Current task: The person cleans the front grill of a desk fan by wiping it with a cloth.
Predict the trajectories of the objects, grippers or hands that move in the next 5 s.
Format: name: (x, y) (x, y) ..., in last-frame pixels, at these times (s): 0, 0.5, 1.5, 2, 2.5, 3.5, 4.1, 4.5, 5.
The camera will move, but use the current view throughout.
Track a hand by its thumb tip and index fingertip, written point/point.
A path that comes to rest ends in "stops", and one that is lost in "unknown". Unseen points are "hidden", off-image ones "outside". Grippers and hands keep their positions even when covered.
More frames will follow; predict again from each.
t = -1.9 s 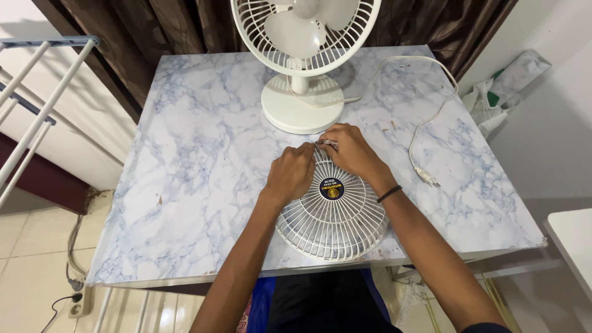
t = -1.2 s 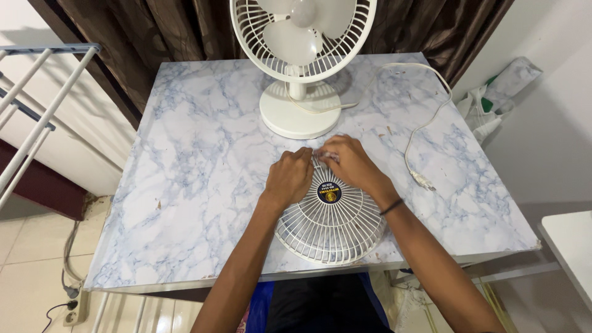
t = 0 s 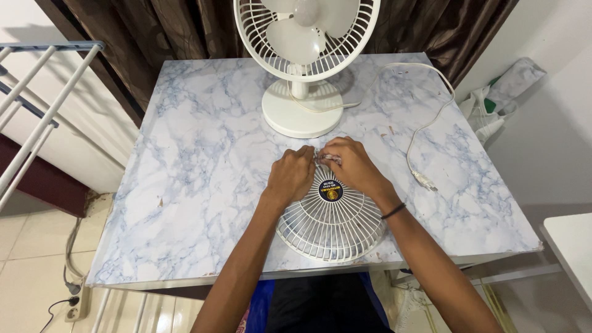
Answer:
small checkered cloth: (327, 157) (328, 158) (323, 140) (327, 160) (330, 163) (336, 173) (328, 164) (318, 139) (333, 171)
left hand: (311, 163)/(310, 156) (310, 164)/(310, 153) (305, 161)/(301, 138) (305, 161)/(301, 136) (306, 161)/(300, 136) (308, 163)/(301, 133) (306, 157)/(308, 131) (299, 158)/(297, 150) (299, 162)/(296, 156)
right hand: (325, 162)/(322, 156) (326, 163)/(322, 157) (319, 139)/(316, 132) (322, 166)/(319, 160) (328, 166)/(322, 160) (336, 179)/(325, 173) (322, 169)/(318, 157) (316, 141)/(314, 130) (342, 178)/(321, 171)

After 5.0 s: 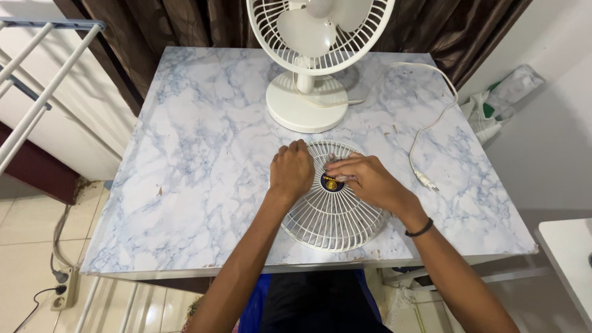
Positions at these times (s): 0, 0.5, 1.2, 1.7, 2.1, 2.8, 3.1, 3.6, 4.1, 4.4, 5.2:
white round fan grill: (333, 192) (333, 196) (333, 195) (335, 196) (334, 197) (333, 197) (333, 196) (335, 200) (333, 202) (331, 206) (331, 206)
small checkered cloth: (339, 171) (339, 151) (346, 160) (328, 146) (333, 156) (325, 146) (325, 153) (326, 156) (334, 147) (341, 159) (329, 150)
left hand: (304, 160)/(300, 154) (306, 160)/(302, 156) (306, 160)/(302, 155) (308, 161)/(303, 154) (308, 162)/(306, 157) (308, 162)/(306, 156) (308, 160)/(305, 155) (310, 161)/(308, 156) (313, 161)/(313, 157) (314, 157)/(317, 153) (313, 156)/(316, 152)
right hand: (347, 178)/(327, 170) (342, 170)/(327, 134) (335, 171)/(345, 152) (324, 151)/(319, 135) (328, 163)/(323, 151) (337, 151)/(321, 143) (339, 155)/(320, 147) (340, 160)/(321, 151) (335, 152)/(327, 140) (336, 163)/(330, 153) (342, 156)/(327, 144)

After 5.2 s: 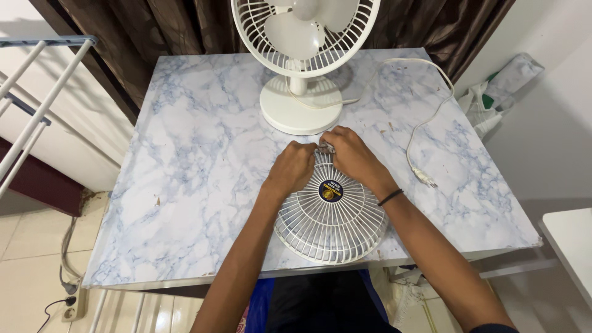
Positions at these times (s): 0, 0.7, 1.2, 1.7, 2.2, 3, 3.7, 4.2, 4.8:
left hand: (309, 155)/(312, 150) (307, 154)/(308, 152) (306, 153)/(307, 150) (301, 164)/(297, 161) (303, 162)/(301, 159) (305, 154)/(303, 152) stops
right hand: (339, 152)/(322, 141) (339, 160)/(322, 153) (336, 157)/(321, 150) (328, 158)/(322, 145) (333, 151)/(317, 142) (331, 149)/(314, 139) (332, 157)/(320, 150) (336, 154)/(319, 147) (332, 160)/(320, 153)

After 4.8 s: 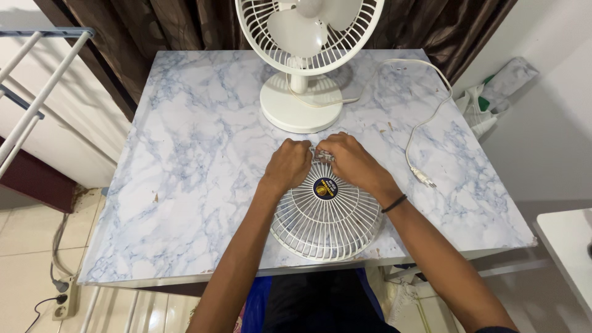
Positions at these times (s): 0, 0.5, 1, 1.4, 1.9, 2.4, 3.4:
white round fan grill: (326, 201) (327, 202) (327, 201) (324, 202) (330, 195) (331, 195) (316, 211)
small checkered cloth: (323, 155) (318, 151) (321, 146) (327, 142) (331, 157) (332, 137) (360, 173)
left hand: (308, 152)/(306, 155) (303, 154)/(305, 137) (305, 151)/(307, 133) (304, 163)/(299, 152) (309, 158)/(305, 145) (312, 156)/(310, 143) (324, 191)/(318, 170)
right hand: (334, 161)/(322, 153) (334, 155)/(315, 146) (329, 152)/(317, 140) (331, 149)/(331, 134) (334, 163)/(322, 151) (333, 141)/(323, 130) (350, 176)/(352, 160)

